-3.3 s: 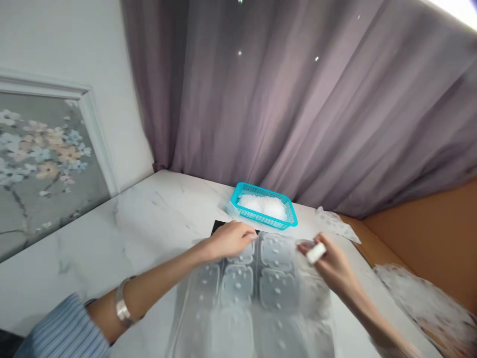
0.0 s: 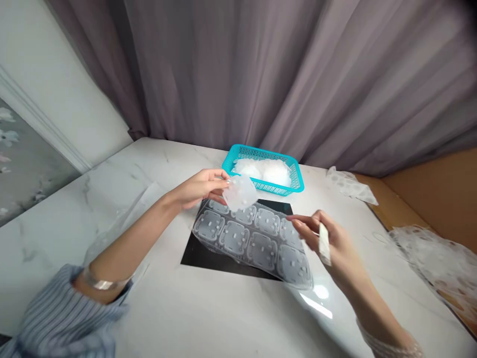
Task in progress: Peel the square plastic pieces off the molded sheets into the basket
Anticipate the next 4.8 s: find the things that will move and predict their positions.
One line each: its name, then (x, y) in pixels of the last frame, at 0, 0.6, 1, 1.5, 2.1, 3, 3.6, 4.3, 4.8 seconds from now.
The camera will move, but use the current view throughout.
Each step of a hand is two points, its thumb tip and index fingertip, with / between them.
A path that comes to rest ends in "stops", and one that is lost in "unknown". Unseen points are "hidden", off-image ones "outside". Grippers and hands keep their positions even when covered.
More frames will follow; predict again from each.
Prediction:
white craft knife: (324, 244) (338, 259) (328, 253) (328, 255) (324, 273) (335, 266) (325, 271) (318, 262) (305, 281)
square translucent plastic piece: (240, 194) (267, 250) (265, 251) (265, 250) (260, 246) (263, 250) (266, 274) (270, 270) (265, 232)
left hand: (236, 183)/(230, 187) (251, 232)/(264, 229) (246, 231)/(260, 228) (246, 231)/(260, 229) (256, 238)/(267, 241) (258, 246)/(275, 237) (249, 262)/(279, 269) (258, 255)/(276, 267) (250, 229)/(267, 239)
right hand: (295, 221)/(317, 234) (286, 239)/(316, 256) (291, 240)/(318, 259) (285, 244)/(315, 256) (290, 249)/(313, 276) (282, 248)/(314, 258) (274, 245)/(303, 258) (277, 240)/(306, 258) (267, 257)/(295, 250)

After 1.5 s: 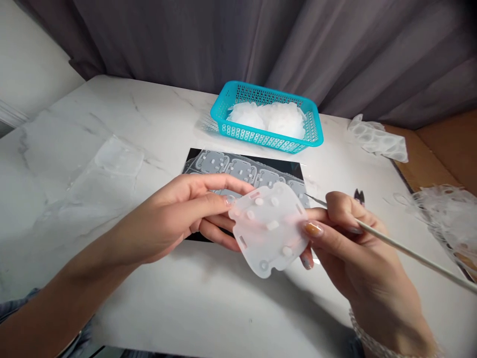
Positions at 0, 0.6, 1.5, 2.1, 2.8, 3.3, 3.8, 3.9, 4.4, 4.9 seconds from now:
white craft knife: (389, 242) (378, 273) (401, 261) (374, 264) (362, 250) (333, 275) (385, 257) (388, 259) (400, 262) (398, 269)
square translucent plastic piece: (269, 229) (261, 222) (266, 228) (268, 261) (275, 255) (271, 201) (278, 198) (273, 221) (273, 218) (276, 242)
left hand: (240, 201)/(263, 198) (255, 210)/(272, 215) (258, 225)/(287, 210) (243, 247)/(292, 258) (258, 234)/(286, 252) (246, 198)/(274, 213) (247, 201)/(275, 200) (248, 205)/(270, 197) (241, 201)/(257, 161) (251, 213)/(272, 179)
right hand: (303, 221)/(350, 236) (310, 227)/(351, 272) (298, 226)/(348, 239) (284, 219)/(326, 237) (289, 213)/(332, 237) (270, 235)/(316, 226) (296, 214)/(341, 231) (305, 215)/(344, 236) (330, 228)/(374, 260) (302, 218)/(351, 244)

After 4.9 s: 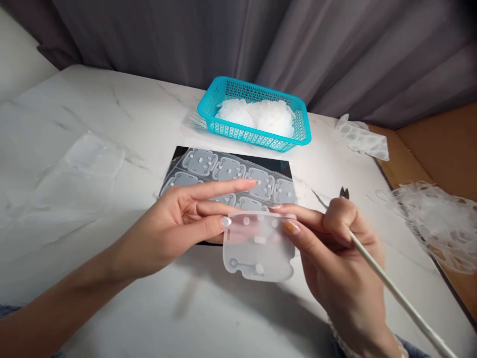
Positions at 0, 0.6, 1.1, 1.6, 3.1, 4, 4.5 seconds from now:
white craft knife: (376, 271) (371, 258) (368, 245) (289, 79) (361, 214) (293, 199) (296, 215)
translucent molded plastic sheet: (230, 185) (230, 185) (230, 185) (230, 185) (222, 233) (213, 227) (213, 227)
square translucent plastic piece: (259, 246) (263, 225) (278, 192) hidden hidden hidden hidden
square translucent plastic piece: hidden hidden hidden hidden (275, 193) (265, 185) (265, 185)
left hand: (233, 216)/(256, 179) (230, 212)/(250, 174) (249, 235)/(251, 196) (221, 197)/(236, 192) (241, 220)/(249, 209) (230, 205)/(248, 202) (229, 205)/(248, 203)
right hand: (285, 219)/(333, 245) (291, 207)/(332, 235) (310, 181)/(340, 209) (289, 79)/(289, 95) (311, 183)/(289, 183) (264, 187)/(263, 196) (266, 197)/(263, 207)

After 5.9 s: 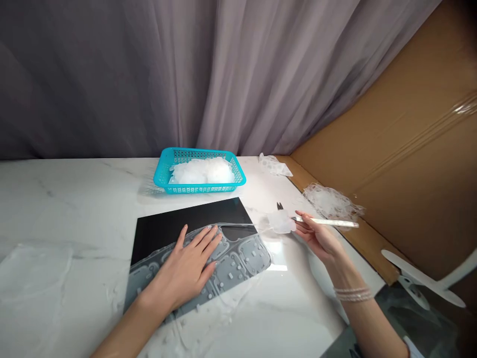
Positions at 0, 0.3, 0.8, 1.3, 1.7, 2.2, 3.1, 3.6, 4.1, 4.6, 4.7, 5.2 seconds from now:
white craft knife: (325, 222) (315, 223) (275, 244) (266, 234) (296, 261) (300, 251) (281, 284) (305, 245) (287, 206) (275, 179) (293, 196) (275, 230)
translucent molded plastic sheet: (195, 278) (195, 278) (195, 278) (195, 278) (195, 278) (195, 278) (195, 278) (195, 278) (195, 278) (196, 290) (195, 290) (194, 276)
square translucent plastic piece: (279, 223) (254, 223) (228, 250) (208, 236) (226, 246) (234, 239) (230, 239) (245, 232) hidden hidden hidden hidden
square translucent plastic piece: (253, 256) (253, 256) (253, 256) (253, 256) (253, 256) (253, 256) (253, 256) (253, 256) (253, 256) (253, 255) (252, 255) (244, 237)
left hand: (215, 258)/(225, 234) (227, 227)/(244, 238) (243, 242)/(240, 247) (222, 226)/(218, 224) (232, 235)/(237, 228) (223, 231)/(238, 222) (211, 225)/(232, 227) (230, 240)/(232, 247) (216, 230)/(221, 225) (201, 235)/(203, 225) (203, 233)/(204, 231) (203, 231)/(205, 222)
right hand: (302, 211)/(297, 209) (280, 217)/(267, 214) (236, 232)/(261, 234) (256, 216)/(270, 228) (244, 236)/(268, 242) (253, 230)/(276, 240) (247, 247)/(266, 263) (258, 227)/(277, 238) unknown

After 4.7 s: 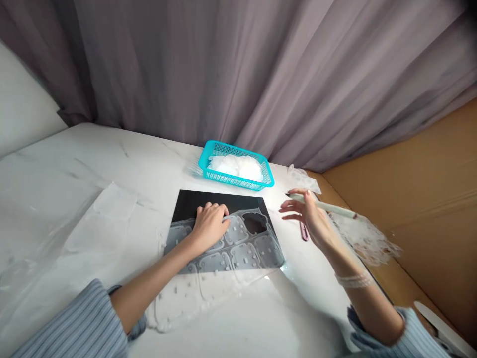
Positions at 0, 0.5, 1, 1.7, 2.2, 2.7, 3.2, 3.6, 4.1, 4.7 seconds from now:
white craft knife: (323, 206) (297, 232) (285, 241) (276, 263) (277, 264) (361, 258) (320, 256) (289, 255) (303, 273) (309, 265)
translucent molded plastic sheet: (215, 259) (218, 246) (218, 241) stops
square translucent plastic piece: (268, 251) (263, 233) (261, 228) (261, 228) (261, 228) (302, 237) (246, 251) (231, 236) (235, 243) (244, 238)
left hand: (228, 217)/(229, 216) (229, 215)/(232, 209) (244, 252)/(254, 244) (244, 253)/(253, 242) (245, 253)/(256, 240) (256, 248)/(265, 243) (264, 245)/(264, 249) (247, 229)/(246, 232) (249, 234)/(256, 224) (246, 233)/(254, 221)
right hand: (305, 190)/(290, 194) (273, 223)/(269, 223) (263, 233)/(259, 237) (260, 246)/(253, 240) (264, 239)/(254, 229) (331, 239)/(325, 232) unknown

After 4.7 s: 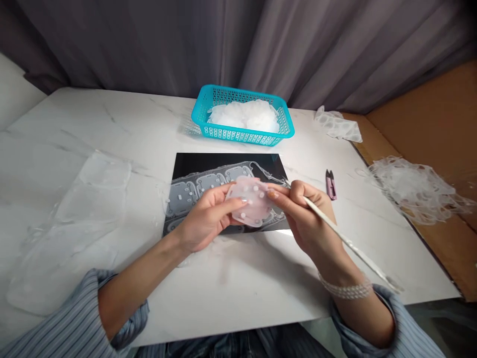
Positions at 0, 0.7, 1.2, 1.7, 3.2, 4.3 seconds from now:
white craft knife: (339, 234) (343, 222) (336, 236) (344, 222) (284, 171) (262, 174)
square translucent plastic piece: (250, 201) (261, 191) (252, 199) (252, 200) hidden hidden
left hand: (250, 197)/(261, 181) (243, 192)/(251, 180) (239, 199)/(256, 177) (238, 200)/(256, 178) (208, 180)/(211, 170) (222, 199)/(234, 187)
right hand: (271, 193)/(302, 210) (282, 186)/(309, 205) (286, 205)/(314, 220) (285, 192)/(308, 206) (283, 167)/(283, 166) (235, 173)/(233, 179)

